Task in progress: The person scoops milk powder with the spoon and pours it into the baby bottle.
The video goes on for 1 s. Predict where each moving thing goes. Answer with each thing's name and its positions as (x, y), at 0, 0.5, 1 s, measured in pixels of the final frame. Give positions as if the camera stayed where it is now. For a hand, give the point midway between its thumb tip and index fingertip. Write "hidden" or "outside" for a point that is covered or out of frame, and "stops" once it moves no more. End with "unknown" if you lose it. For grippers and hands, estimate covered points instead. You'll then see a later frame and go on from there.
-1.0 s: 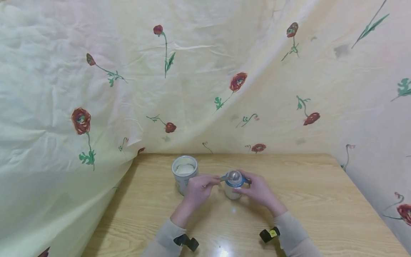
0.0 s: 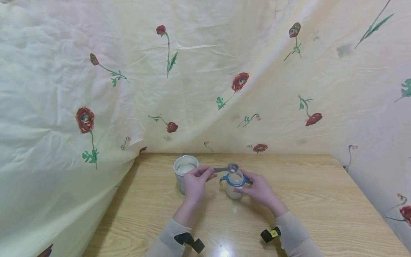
metal measuring spoon: (224, 169) (207, 160) (179, 162)
left hand: (219, 168) (200, 163) (175, 162)

